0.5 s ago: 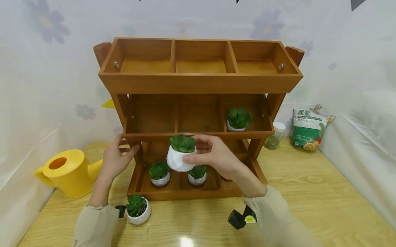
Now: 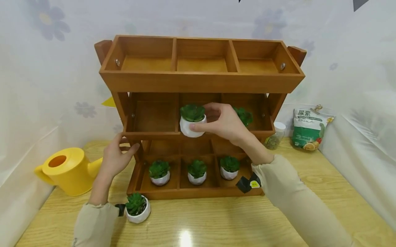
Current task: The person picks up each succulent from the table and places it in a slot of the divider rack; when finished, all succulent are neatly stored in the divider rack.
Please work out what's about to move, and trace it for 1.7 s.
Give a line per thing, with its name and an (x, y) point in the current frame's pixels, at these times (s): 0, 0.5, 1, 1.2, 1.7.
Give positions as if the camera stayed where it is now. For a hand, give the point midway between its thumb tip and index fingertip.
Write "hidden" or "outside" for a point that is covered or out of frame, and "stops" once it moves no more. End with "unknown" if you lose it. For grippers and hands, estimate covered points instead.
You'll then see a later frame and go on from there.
broad-leaved succulent in white pot: (193, 121) (194, 110) (191, 108) (190, 110) (191, 113)
right hand: (197, 119) (198, 106) (195, 102) (193, 109) (197, 111)

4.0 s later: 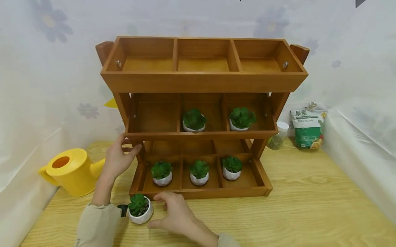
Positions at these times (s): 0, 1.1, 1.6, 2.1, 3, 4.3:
spiky succulent in white pot: (140, 209) (143, 208) (142, 208) (142, 213) (158, 141) (150, 110)
right hand: (151, 212) (145, 212) (144, 212) (142, 214) (162, 139) (150, 103)

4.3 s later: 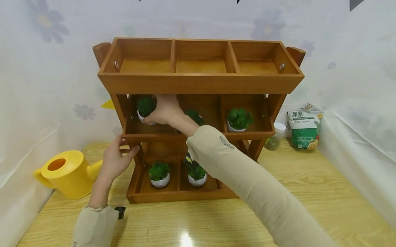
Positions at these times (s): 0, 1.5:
spiky succulent in white pot: (147, 111) (142, 123)
right hand: (148, 104) (146, 141)

